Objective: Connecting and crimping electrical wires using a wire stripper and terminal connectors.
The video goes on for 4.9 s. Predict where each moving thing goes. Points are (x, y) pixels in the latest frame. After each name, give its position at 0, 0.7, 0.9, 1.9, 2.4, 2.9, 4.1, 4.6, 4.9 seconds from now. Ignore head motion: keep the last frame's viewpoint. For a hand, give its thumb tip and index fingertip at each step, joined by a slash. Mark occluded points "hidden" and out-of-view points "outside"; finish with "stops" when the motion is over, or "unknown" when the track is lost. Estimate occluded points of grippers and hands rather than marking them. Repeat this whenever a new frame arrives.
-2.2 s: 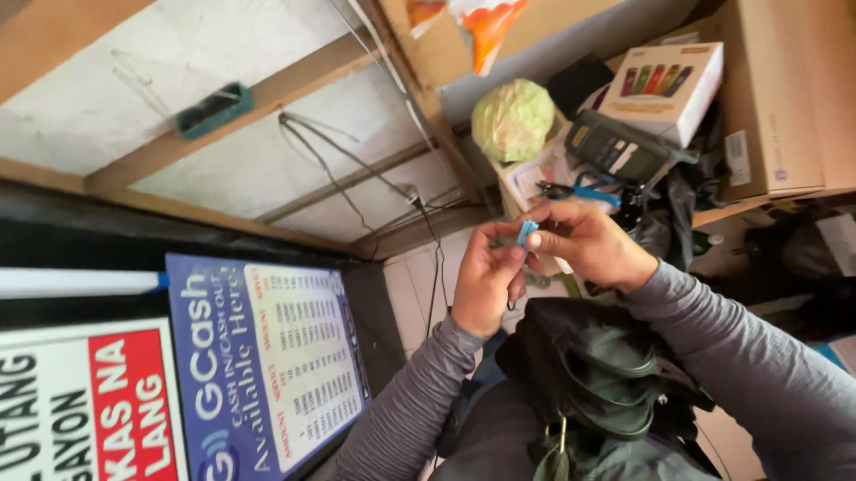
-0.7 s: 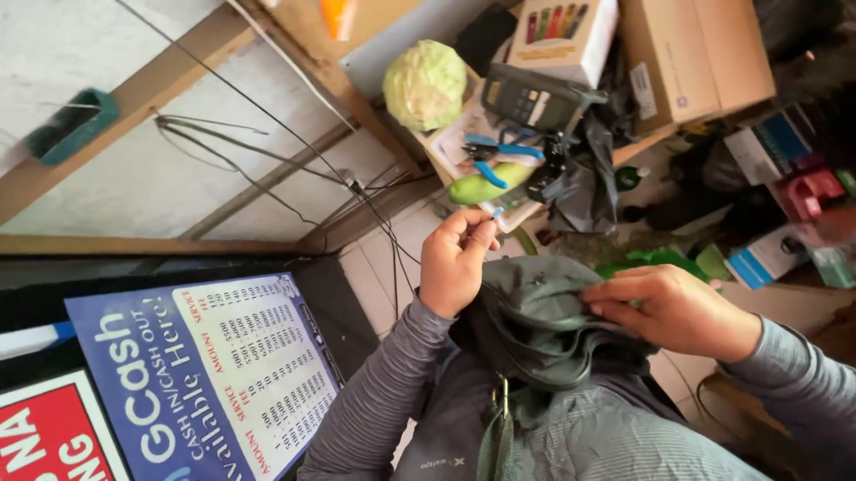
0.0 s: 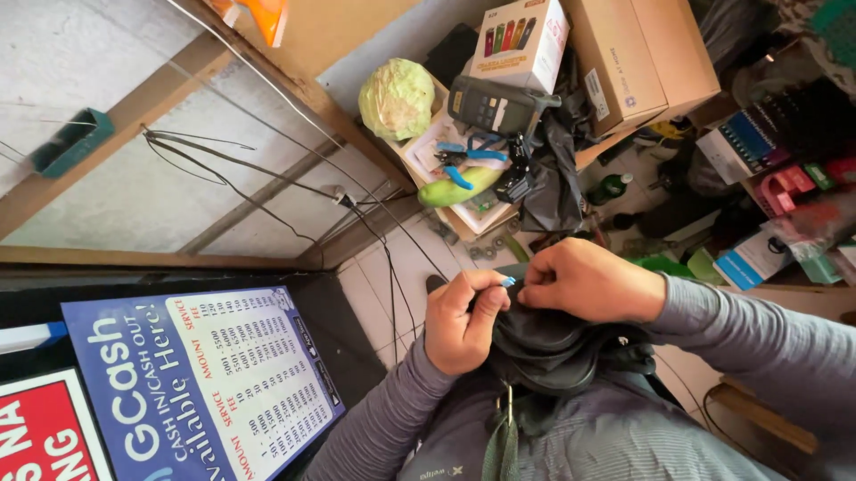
small blue connector: (508, 282) (479, 274) (473, 273) hidden hidden hidden (543, 231) (559, 232) (564, 237)
thin black cable: (428, 259) (417, 256) (417, 251) hidden hidden hidden (521, 236) (537, 239) (543, 243)
left hand: (501, 289)/(499, 282) (473, 279)/(476, 274) (469, 280)/(470, 276) unknown
right hand: (525, 299)/(539, 294) (585, 298)/(565, 266) (568, 295)/(553, 254) (541, 264)/(547, 257) (551, 268)/(547, 257) (531, 264)/(521, 257) (616, 355)/(566, 335) (634, 353)/(573, 327) (637, 337)/(592, 313)

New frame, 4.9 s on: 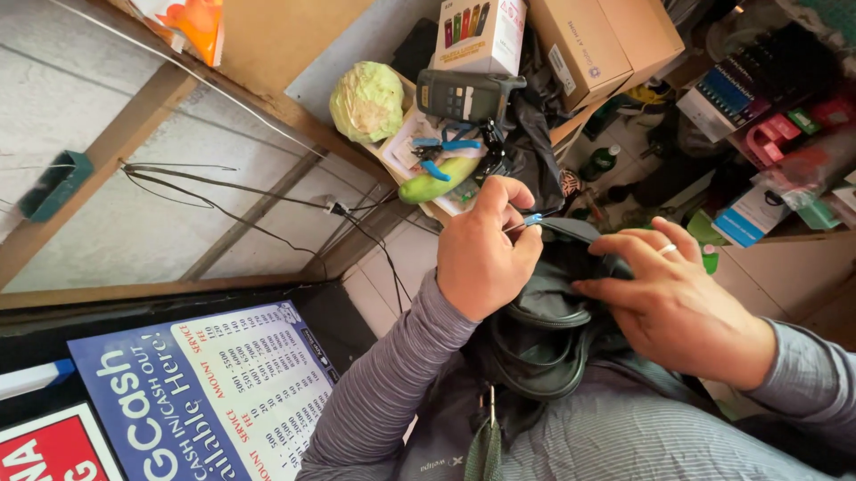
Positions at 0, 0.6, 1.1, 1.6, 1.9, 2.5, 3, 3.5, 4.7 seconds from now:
small blue connector: (532, 219) (544, 219) (542, 217) (493, 192) (494, 197) (476, 204) (484, 200) (480, 200) (428, 206)
thin black cable: (512, 228) (523, 228) (522, 228) (414, 251) (410, 245) (387, 275) (408, 249) (411, 229) (356, 236)
small thin metal tool: hidden hidden hidden (584, 212) (532, 204) (497, 215) (498, 207) hidden (446, 188)
left hand: (535, 228)/(522, 200) (546, 228)/(532, 199) (544, 233)/(530, 208) (492, 200)/(517, 207) (498, 207)/(513, 191) (485, 213)/(496, 190) (495, 211)/(502, 187) (485, 209)/(493, 186) (415, 216)/(418, 218)
right hand: (620, 309)/(572, 291) (626, 310)/(595, 295) (583, 258)/(584, 253) (600, 242)/(593, 235) (555, 215)/(536, 201) (506, 222)/(510, 215) (511, 225)/(504, 217) (511, 232)/(498, 216) (437, 213)/(433, 208)

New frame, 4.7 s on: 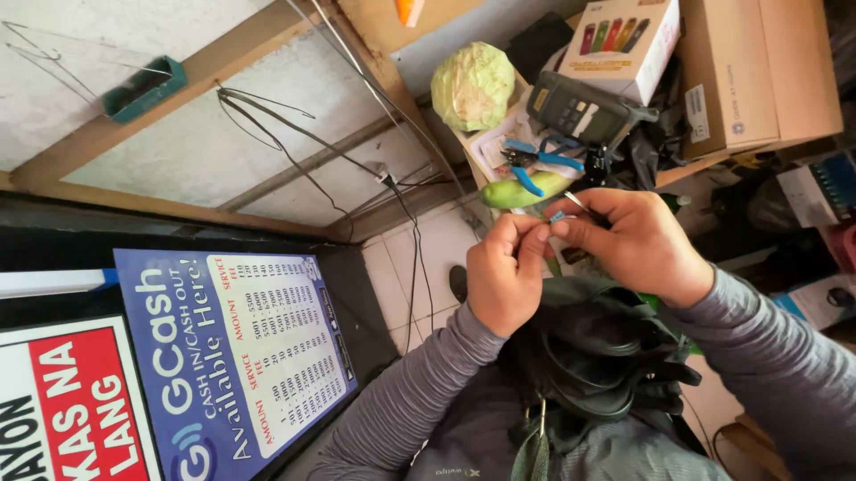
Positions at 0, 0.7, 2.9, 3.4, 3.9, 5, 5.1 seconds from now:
small blue connector: (556, 218) (518, 222) (633, 171) (638, 175) (641, 180) (694, 224) (678, 222)
thin black cable: (471, 227) hidden hidden hidden hidden (682, 234) (667, 232)
small thin metal tool: (579, 204) (542, 213) (656, 165) (697, 160) hidden hidden hidden
left hand: (545, 226)/(542, 228) (503, 241)/(502, 234) unknown
right hand: (561, 228)/(555, 220) (517, 245)/(515, 221) (640, 187)/(630, 178) (685, 178)/(672, 156) (674, 197)/(662, 180) (700, 228)/(694, 226) (685, 225)/(680, 222)

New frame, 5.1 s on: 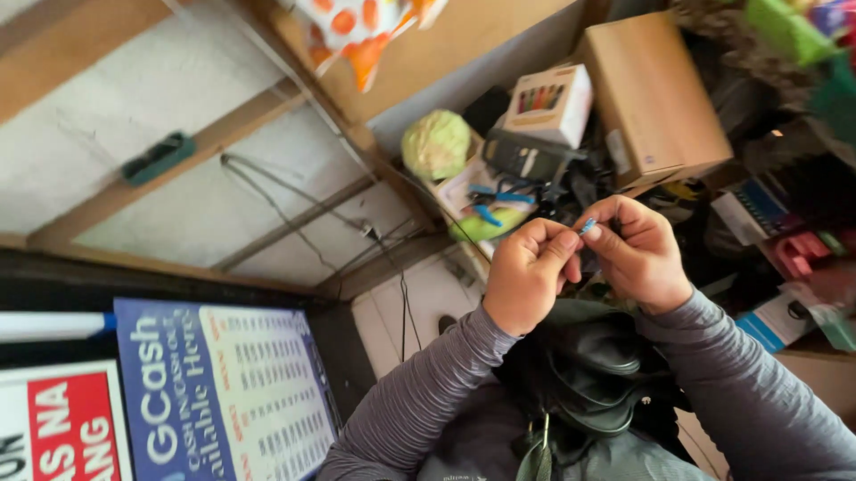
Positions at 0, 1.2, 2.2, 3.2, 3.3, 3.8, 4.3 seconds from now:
thin black cable: (575, 232) (381, 253) (411, 243) (379, 270) (379, 272) (387, 272) (413, 265)
left hand: (573, 235)/(579, 247) (379, 255)/(383, 259) (410, 249)/(412, 246) (380, 281)/(385, 280) (379, 282)/(385, 281) (387, 282)/(391, 282) (414, 277)/(419, 276)
right hand: (592, 228)/(588, 226) (459, 200)/(459, 195) (532, 149)/(533, 153) (518, 166)/(520, 166) (525, 166)/(529, 168) (574, 348)/(558, 359) (609, 383)/(590, 386)

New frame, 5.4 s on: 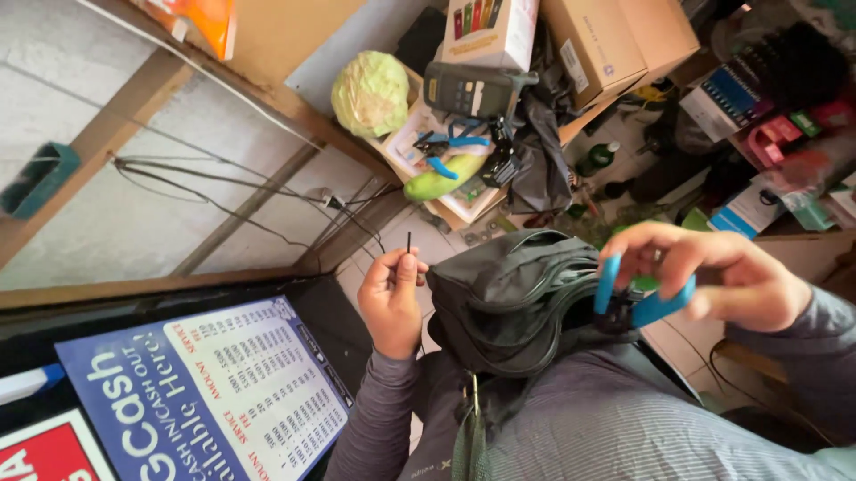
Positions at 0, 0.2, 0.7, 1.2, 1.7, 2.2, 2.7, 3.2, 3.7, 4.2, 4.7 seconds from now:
thin black cable: (408, 244) (435, 245) (515, 217) (522, 211) (525, 210) (525, 207) (523, 206) (523, 206) (527, 207) (526, 206) (533, 206)
wire stripper with straight blue handles: (631, 299) (657, 228) (609, 98) (611, 103) (603, 110) (590, 122) (589, 122) (582, 123) (584, 125) stops
left hand: (410, 258)/(415, 253) (432, 250)/(436, 243) (501, 245)/(496, 226) (510, 241)/(505, 219) (514, 240)/(510, 217) (515, 238)/(510, 217) (513, 237)/(507, 217) (513, 237)/(507, 217) (516, 237)/(512, 219) (517, 235)/(513, 217) (523, 234)/(520, 216)
right hand: (674, 320)/(658, 315) (734, 205)/(690, 200) (711, 13)/(618, 30) (718, 32)/(622, 33) (713, 44)/(618, 37) (698, 44)/(603, 42) (695, 48)/(604, 47) (686, 49)/(598, 39) (685, 50)/(597, 39) (685, 54)/(602, 44) (683, 61)/(602, 47)

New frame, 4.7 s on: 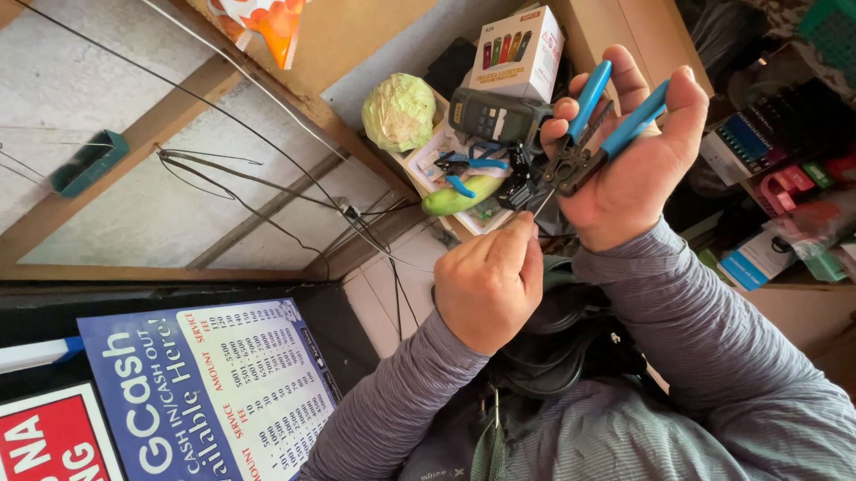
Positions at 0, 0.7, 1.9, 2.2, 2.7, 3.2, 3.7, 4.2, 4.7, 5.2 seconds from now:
thin black cable: (542, 207) (532, 216) (523, 216) (532, 201) (553, 192) (534, 258) (491, 271) (423, 240) (465, 219) (494, 204)
wire stripper with straight blue handles: (597, 136) (583, 149) (551, 154) (550, 141) (658, 63) (616, 220) (569, 364) hidden hidden hidden
left hand: (531, 234)/(528, 216) (527, 229)/(521, 220) (532, 223)/(522, 219) (534, 207)/(528, 208) (548, 199)/(541, 207) (516, 263)/(511, 270) (482, 277)/(480, 278) (424, 256)/(425, 253) (424, 186)/(425, 183) (441, 163)/(442, 172)
right hand: (692, 73)/(614, 57) (703, 93)/(608, 65) (633, 77)/(569, 80) (612, 70)/(564, 82) (713, 20)/(672, 35) (618, 238)/(613, 223) (584, 385)/(545, 340) (592, 326)/(587, 315) (462, 233)/(461, 236) (489, 222)/(484, 220)

